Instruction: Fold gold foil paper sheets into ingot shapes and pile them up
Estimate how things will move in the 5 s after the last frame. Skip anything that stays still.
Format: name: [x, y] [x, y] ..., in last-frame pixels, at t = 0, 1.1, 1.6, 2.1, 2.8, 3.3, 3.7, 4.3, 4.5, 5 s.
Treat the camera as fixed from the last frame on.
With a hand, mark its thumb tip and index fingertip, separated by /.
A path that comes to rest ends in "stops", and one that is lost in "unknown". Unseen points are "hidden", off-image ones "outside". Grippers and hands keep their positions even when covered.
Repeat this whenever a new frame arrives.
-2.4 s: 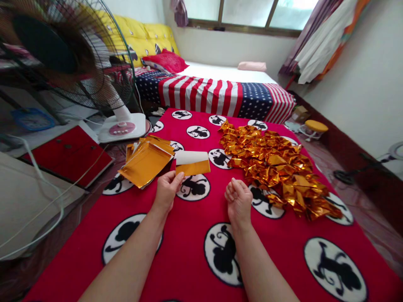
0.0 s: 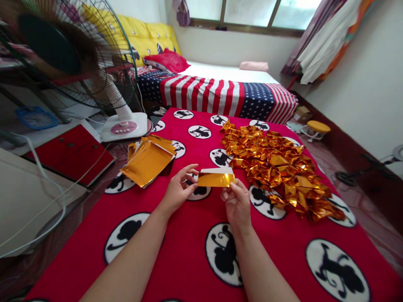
gold foil sheet with white back: [215, 177] [204, 188] [204, 192] [207, 188] [204, 192] [204, 189] [204, 186] [204, 188] [204, 187] [207, 186]
left hand: [199, 185]/[197, 166] [199, 179]/[193, 169] [202, 183]/[200, 174] [198, 178]/[191, 163] [201, 189]/[202, 177] [202, 186]/[203, 181] [201, 185]/[203, 183] [198, 182]/[199, 181] stops
right hand: [231, 183]/[231, 190] [222, 181]/[226, 178] [222, 181]/[220, 177] [218, 185]/[221, 173] [210, 191]/[211, 179] [211, 188]/[209, 181] [215, 185]/[212, 184] [220, 183]/[220, 181] [220, 183]/[221, 182] [221, 182]/[224, 184]

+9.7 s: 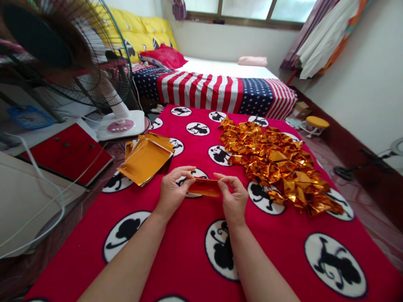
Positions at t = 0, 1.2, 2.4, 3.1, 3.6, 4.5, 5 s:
gold foil sheet with white back: [204, 187] [202, 196] [202, 202] [200, 201] [201, 203] [199, 199] [199, 196]
left hand: [194, 178]/[194, 179] [202, 183]/[202, 180] [202, 186]/[203, 191] [201, 185]/[199, 180] [204, 189]/[203, 191] [199, 185]/[198, 188] [194, 181]/[197, 174]
right hand: [221, 181]/[220, 181] [218, 185]/[217, 185] [208, 187]/[208, 192] [210, 187]/[210, 193] [208, 189]/[208, 193] [209, 187]/[211, 190] [212, 185]/[214, 189]

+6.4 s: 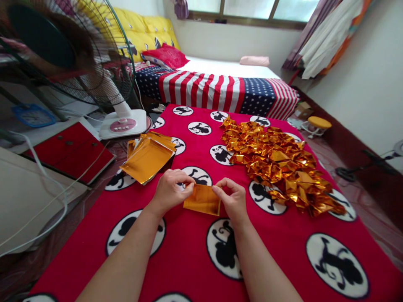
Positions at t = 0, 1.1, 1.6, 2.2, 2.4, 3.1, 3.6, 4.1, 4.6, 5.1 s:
gold foil sheet with white back: [203, 199] [203, 197] [203, 197] [206, 196] [205, 207] [206, 196] [194, 186] [204, 183] [206, 189] [204, 187]
left hand: [191, 183]/[194, 186] [195, 177]/[196, 182] [198, 178]/[196, 179] [200, 184]/[200, 179] [206, 192]/[207, 187] [206, 180]/[203, 187] [192, 174]/[197, 172] [188, 167]/[194, 167] [202, 183]/[199, 172] [197, 177]/[193, 175]
right hand: [214, 186]/[217, 191] [214, 185]/[214, 188] [215, 182]/[216, 184] [218, 181]/[221, 181] [212, 186]/[218, 186] [224, 178]/[218, 179] [208, 188]/[209, 180] [222, 181]/[224, 180] [220, 179]/[221, 177] [224, 184]/[216, 182]

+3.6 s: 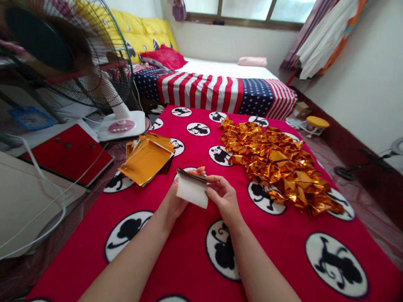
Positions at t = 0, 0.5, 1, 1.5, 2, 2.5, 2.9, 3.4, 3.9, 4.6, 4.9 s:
gold foil sheet with white back: [193, 187] [203, 184] [205, 190] [203, 188] [204, 181] [207, 184] [207, 184] stops
left hand: [190, 175]/[196, 173] [186, 168]/[193, 168] [201, 184]/[198, 173] [196, 178]/[191, 176] [187, 178]/[189, 169] [191, 191]/[204, 182] [192, 193]/[205, 180] [205, 190]/[208, 185] [200, 182]/[204, 184] [198, 183]/[197, 189] [196, 182]/[193, 189]
right hand: [207, 189]/[208, 180] [221, 181]/[222, 181] [219, 180]/[220, 177] [223, 185]/[215, 183] [223, 188]/[214, 185] [228, 192]/[215, 179] [218, 192]/[213, 182] [216, 190]/[211, 189] [218, 186]/[217, 191] [218, 190]/[219, 196] [222, 185]/[220, 191]

